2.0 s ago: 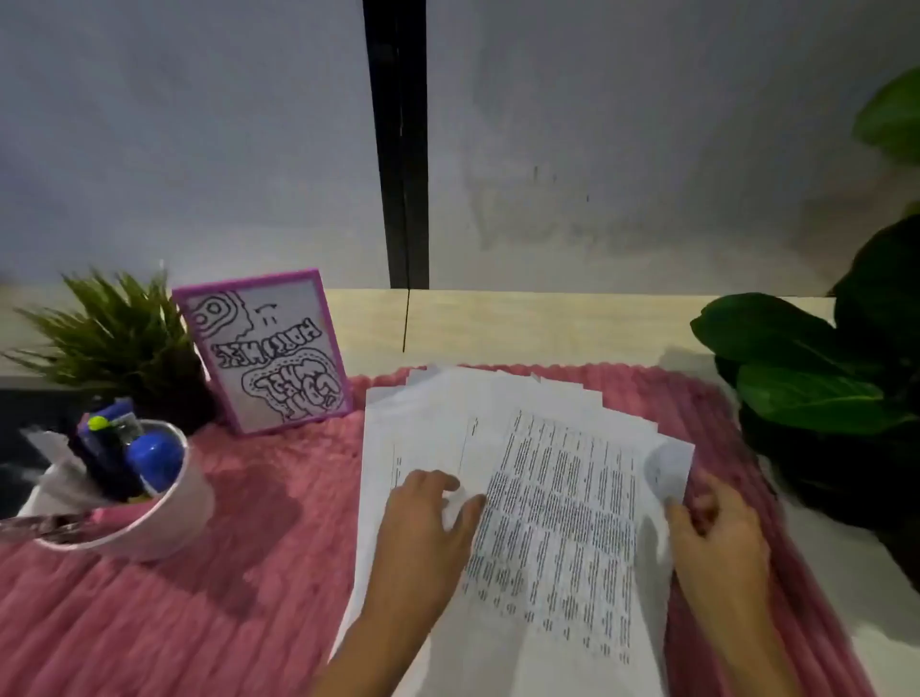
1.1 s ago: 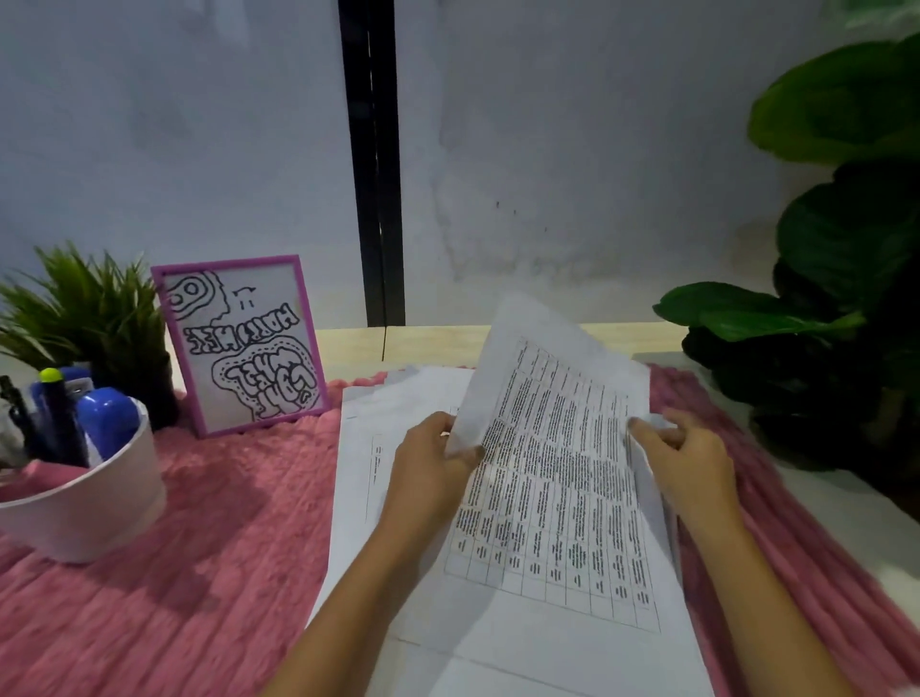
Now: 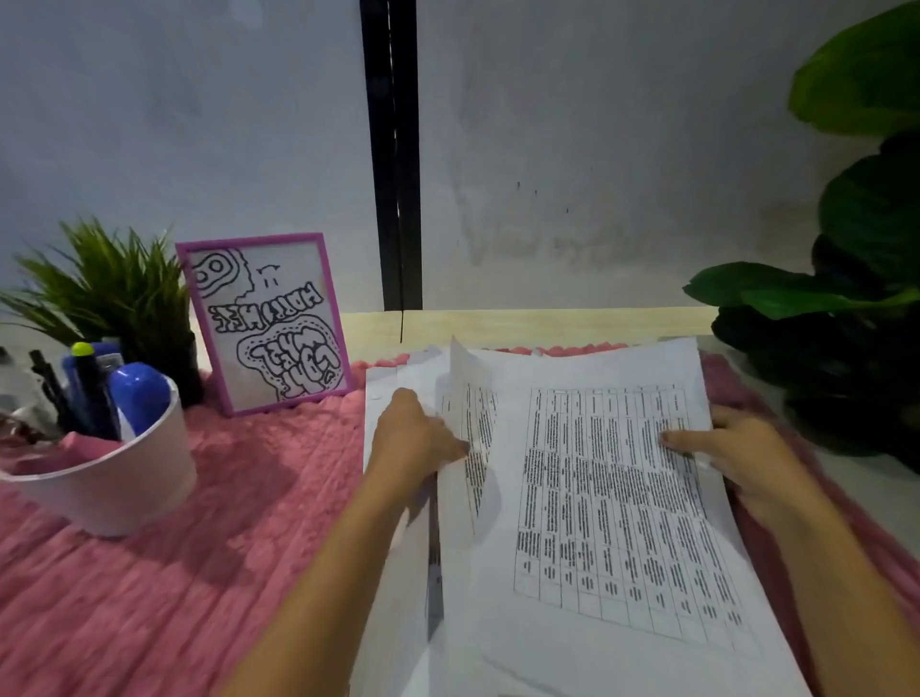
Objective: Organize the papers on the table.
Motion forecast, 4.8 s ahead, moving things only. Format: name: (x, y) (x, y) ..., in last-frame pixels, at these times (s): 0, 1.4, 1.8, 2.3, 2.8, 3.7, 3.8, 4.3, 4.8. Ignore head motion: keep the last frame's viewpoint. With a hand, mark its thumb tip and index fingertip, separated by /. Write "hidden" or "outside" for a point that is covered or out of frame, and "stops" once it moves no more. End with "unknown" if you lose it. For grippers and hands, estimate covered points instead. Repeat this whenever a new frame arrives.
stack of printed white papers: (597, 510) (638, 476) (674, 479) (599, 489) (645, 490) (616, 491) (606, 486) (637, 485) (632, 477)
left hand: (468, 444)/(421, 405) (494, 457)/(419, 418) (471, 449)/(407, 415) (443, 372)/(451, 372) (530, 400)/(490, 454) (457, 396)/(455, 384) (476, 389)/(479, 380) (476, 441)/(418, 425) (453, 385)/(442, 374)
right hand: (655, 442)/(659, 424) (697, 409)/(698, 388) (705, 409)/(690, 394) (662, 408)/(650, 384) (693, 415)/(687, 392) (659, 412)/(637, 391) (658, 413)/(635, 383) (692, 420)/(674, 400) (699, 420)/(666, 386)

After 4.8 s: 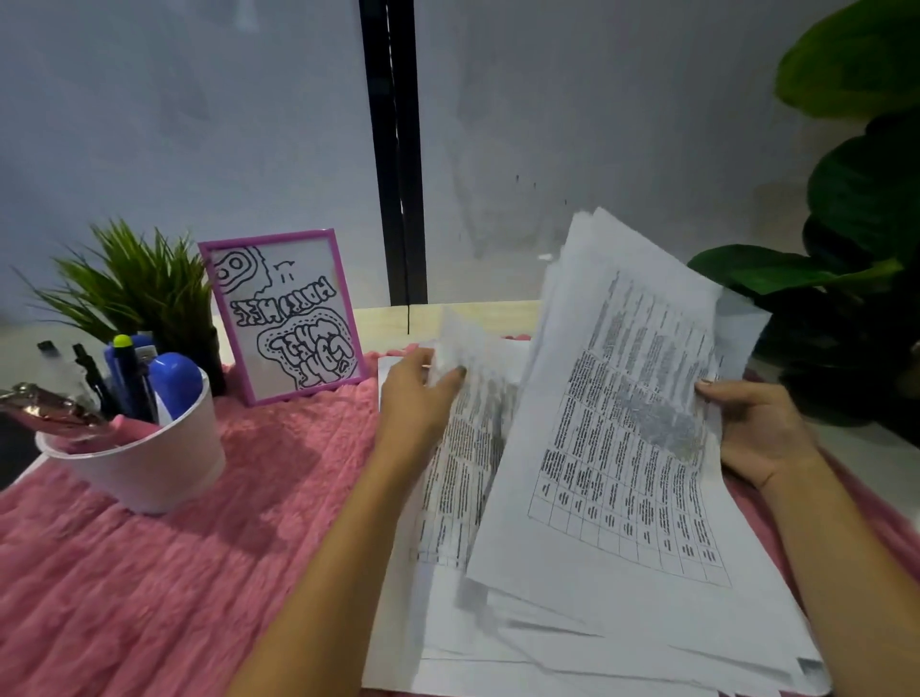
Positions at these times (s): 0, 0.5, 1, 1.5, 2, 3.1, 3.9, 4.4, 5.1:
stack of printed white papers: (632, 446) (625, 465) (711, 434) (593, 462) (568, 397) (586, 315) (600, 317) (586, 333) (581, 332)
left hand: (462, 368)/(451, 358) (494, 346)/(494, 379) (474, 419)/(428, 387) (455, 367)/(457, 352) (481, 348)/(453, 309) (506, 210)/(435, 187) (476, 254)/(440, 230) (485, 352)/(452, 320) (507, 371)/(473, 317)
right hand: (695, 394)/(663, 363) (669, 394)/(658, 361) (690, 371)/(695, 364) (655, 392)/(644, 360) (676, 366)/(646, 345) (694, 279)/(713, 220) (703, 304)/(710, 270) (686, 349)/(733, 278) (773, 110)/outside

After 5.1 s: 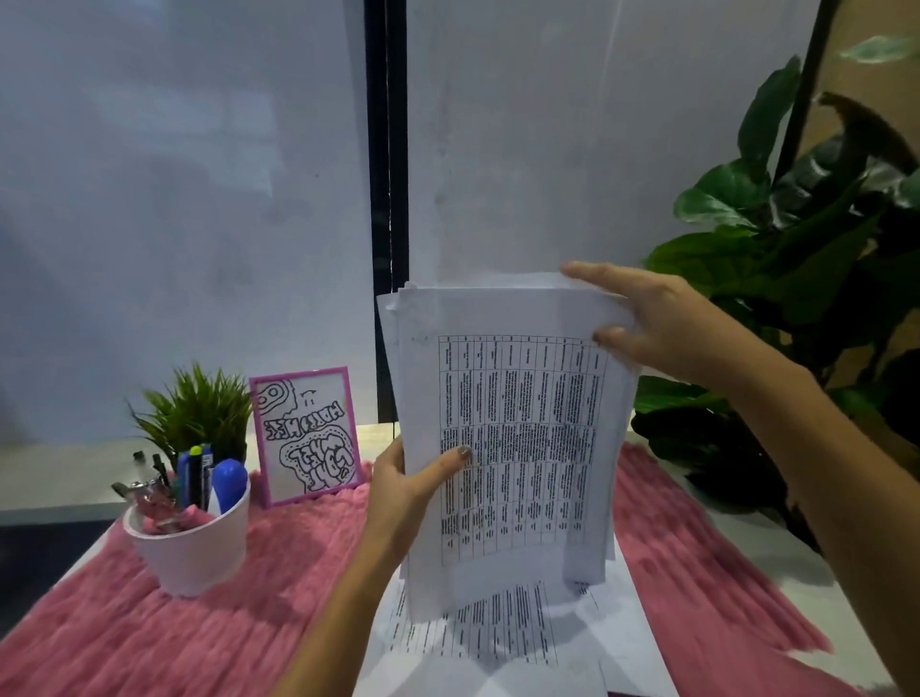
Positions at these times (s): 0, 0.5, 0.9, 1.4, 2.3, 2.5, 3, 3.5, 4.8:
stack of printed white papers: (510, 438) (514, 445) (530, 419) (525, 435) (590, 461) (570, 490) (546, 527) (551, 512) (551, 524)
left hand: (468, 462)/(448, 431) (448, 430)/(451, 431) (455, 397)/(423, 362) (466, 461)/(454, 451) (451, 526)/(409, 507) (411, 505)/(402, 489) (458, 466)/(454, 464) (466, 465)/(480, 461) (453, 468)/(472, 481)
right hand: (592, 328)/(563, 252) (594, 406)/(585, 355) (595, 398)/(609, 355) (562, 468)/(568, 453) (618, 507)/(616, 511) (616, 513)/(597, 506) (589, 518)/(581, 505) (591, 515)/(584, 503) (589, 520)/(584, 496)

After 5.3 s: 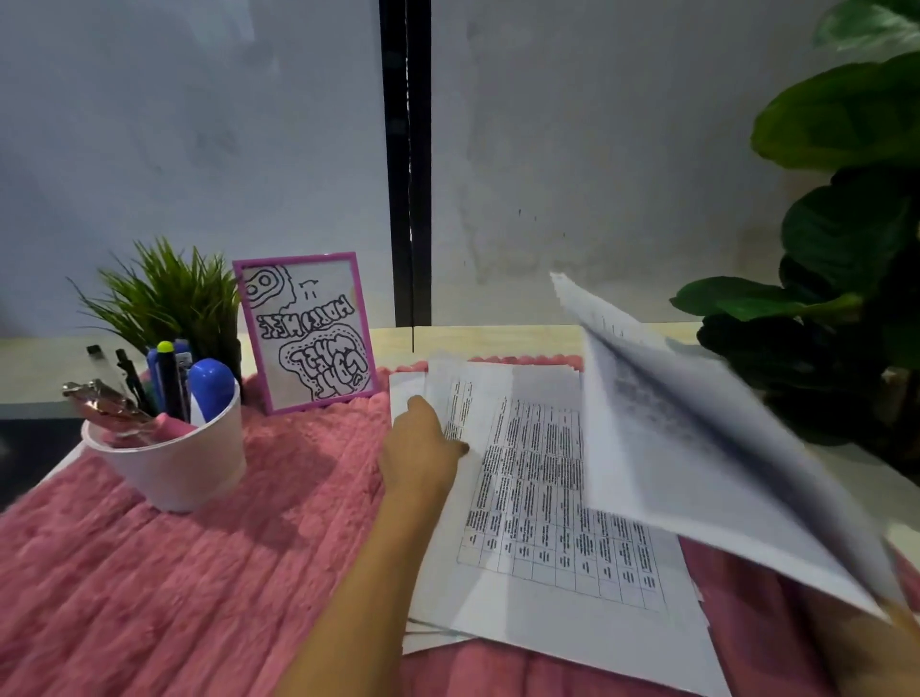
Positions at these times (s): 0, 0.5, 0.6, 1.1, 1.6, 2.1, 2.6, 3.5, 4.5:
stack of printed white papers: (690, 438) (623, 460) (608, 467) (615, 381) (612, 358) (650, 384) (644, 375) (611, 400) (639, 343)
left hand: (466, 441)/(432, 418) (462, 401)/(455, 392) (497, 397)/(463, 397) (529, 370)/(485, 325) (543, 295)/(466, 222) (580, 324)/(529, 297) (584, 248)/(468, 182) (469, 143)/(502, 115) (447, 371)/(456, 418)

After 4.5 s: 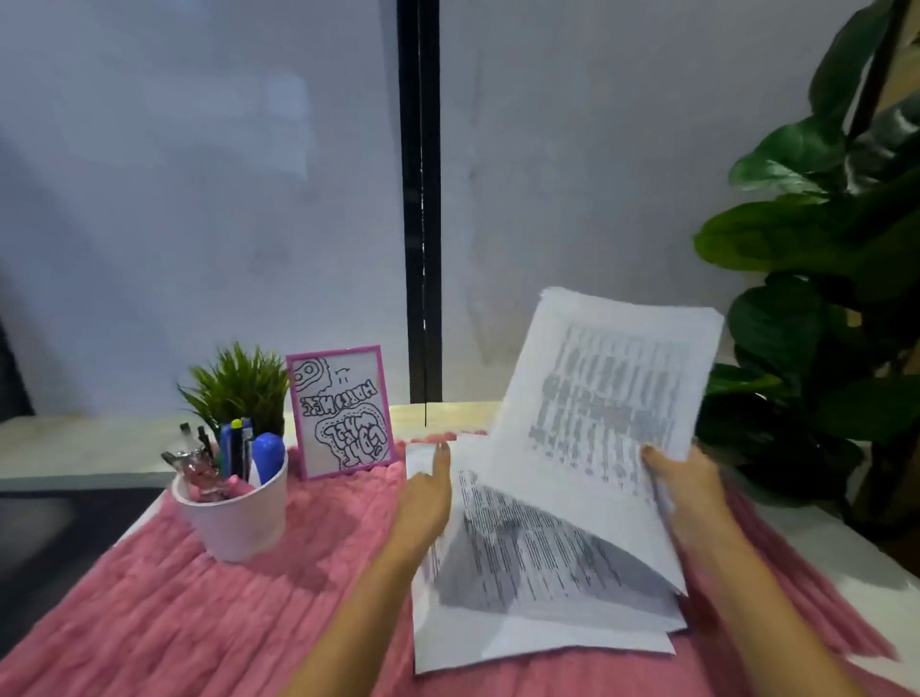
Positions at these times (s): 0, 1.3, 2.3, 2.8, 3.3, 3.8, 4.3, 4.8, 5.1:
stack of printed white papers: (607, 417) (594, 439) (578, 396) (563, 459) (562, 445) (564, 452) (578, 464) (567, 471) (566, 478)
left hand: (451, 442)/(459, 482) (460, 513)/(441, 497) (528, 402)/(519, 404) (484, 425)/(469, 423) (480, 442)/(464, 432) (486, 449)/(459, 436) (498, 309)/(474, 289) (488, 410)/(471, 400) (491, 480)/(474, 456)
right hand: (645, 450)/(643, 435) (647, 494)/(628, 490) (622, 425)/(613, 397) (618, 467)/(603, 451) (627, 488)/(613, 467) (634, 479)/(626, 447) (651, 344)/(706, 220) (655, 382)/(686, 292) (632, 507)/(620, 467)

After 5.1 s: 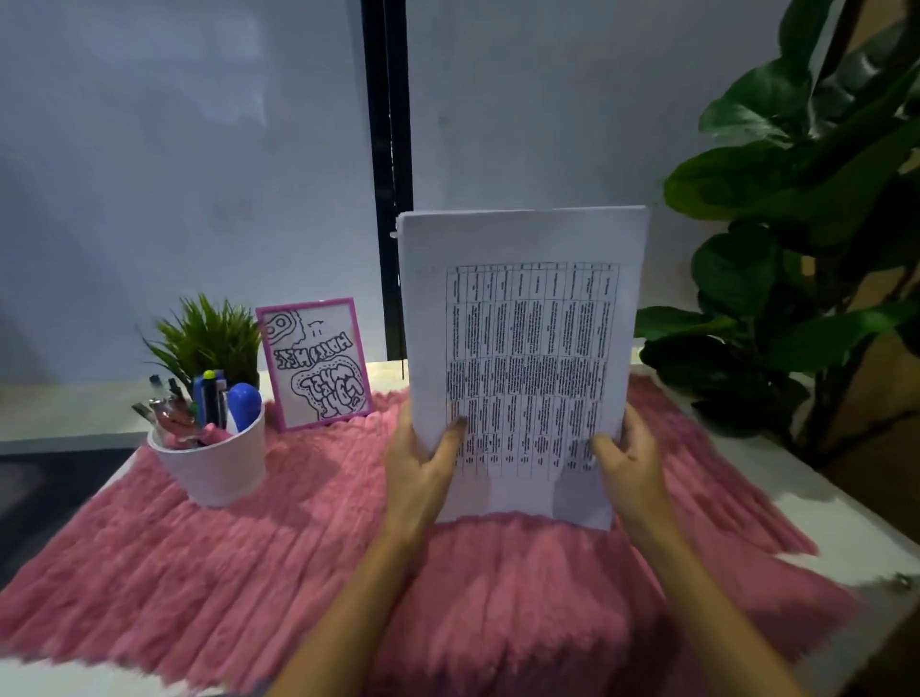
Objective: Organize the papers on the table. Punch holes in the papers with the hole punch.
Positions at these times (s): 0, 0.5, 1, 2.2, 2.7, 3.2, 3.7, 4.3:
stack of printed white papers: (523, 371) (525, 482) (484, 497) (484, 497) (510, 444) (510, 450) (511, 456) (517, 464)
pink-handled metal hole punch: (178, 425) (178, 425) (178, 425) (520, 432) (473, 387) (477, 401) stops
left hand: (465, 416)/(449, 396) (479, 490)/(489, 464) (423, 454)/(427, 449) (526, 492)/(554, 471) (466, 414)/(449, 401) (458, 414)/(458, 403) (455, 416)/(455, 399) (462, 396)/(445, 391)
right hand: (596, 436)/(585, 400) (624, 509)/(597, 481) (614, 499)/(608, 453) (504, 374)/(476, 416) (461, 401)/(466, 377) (460, 409)/(468, 382) stops

